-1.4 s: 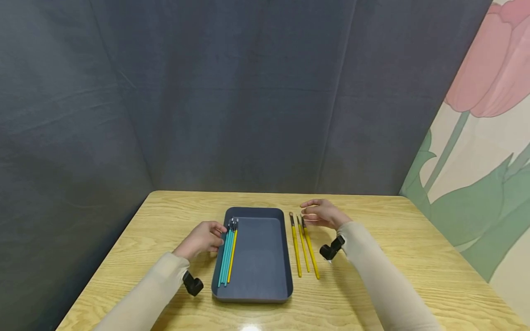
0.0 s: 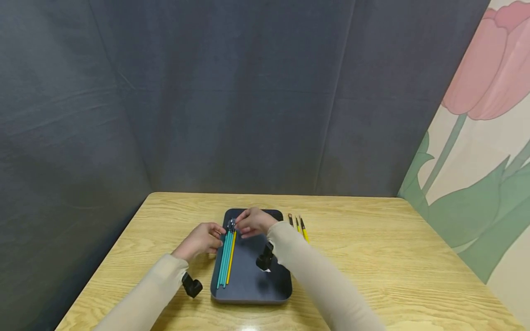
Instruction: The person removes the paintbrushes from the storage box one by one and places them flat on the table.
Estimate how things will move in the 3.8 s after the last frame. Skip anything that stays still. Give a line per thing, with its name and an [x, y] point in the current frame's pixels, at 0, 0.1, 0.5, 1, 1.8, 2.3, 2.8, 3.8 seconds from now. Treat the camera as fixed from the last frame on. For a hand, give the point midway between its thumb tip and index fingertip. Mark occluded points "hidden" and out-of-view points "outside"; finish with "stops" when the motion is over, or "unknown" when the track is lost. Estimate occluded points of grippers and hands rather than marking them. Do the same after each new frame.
thin yellow paintbrush: [232, 253] [232, 253] [232, 253] [232, 252] [234, 252] [237, 252] [239, 249] [254, 233]
right hand: [242, 225] [240, 227] [238, 233] [238, 236] [239, 237] [240, 240] [240, 238] [255, 214]

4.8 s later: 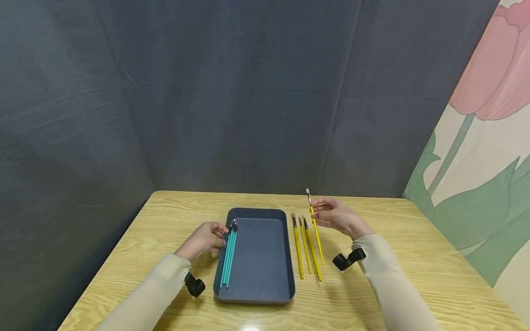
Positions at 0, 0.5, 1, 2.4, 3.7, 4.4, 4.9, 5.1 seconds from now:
thin yellow paintbrush: [316, 228] [321, 241] [321, 245] [317, 248] stops
right hand: [317, 212] [323, 223] [322, 228] [318, 233] stops

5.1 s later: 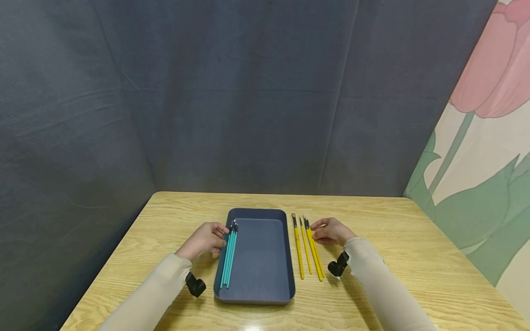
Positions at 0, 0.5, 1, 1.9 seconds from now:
right hand: [318, 233] [318, 229] [296, 217] [243, 229]

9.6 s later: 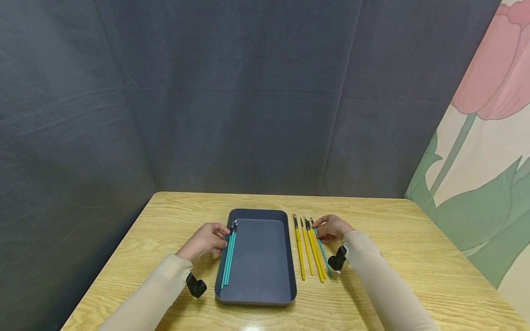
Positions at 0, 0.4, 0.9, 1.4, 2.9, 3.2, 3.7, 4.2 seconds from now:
right hand: [320, 232] [320, 231] [321, 225] [304, 218] [242, 235] [241, 237] stops

